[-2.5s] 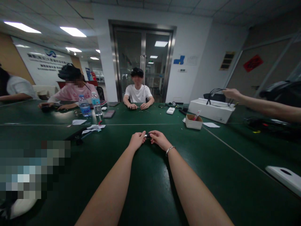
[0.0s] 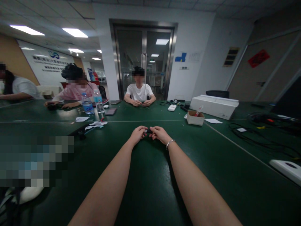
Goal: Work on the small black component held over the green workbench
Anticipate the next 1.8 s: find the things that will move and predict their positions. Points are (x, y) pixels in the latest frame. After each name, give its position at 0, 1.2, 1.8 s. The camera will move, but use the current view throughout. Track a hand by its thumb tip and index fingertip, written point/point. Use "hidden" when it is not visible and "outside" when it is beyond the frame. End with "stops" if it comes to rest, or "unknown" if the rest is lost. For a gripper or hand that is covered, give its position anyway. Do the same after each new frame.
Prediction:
right hand: (150, 127)/(151, 131) (150, 130)/(151, 123) (149, 131)/(150, 124)

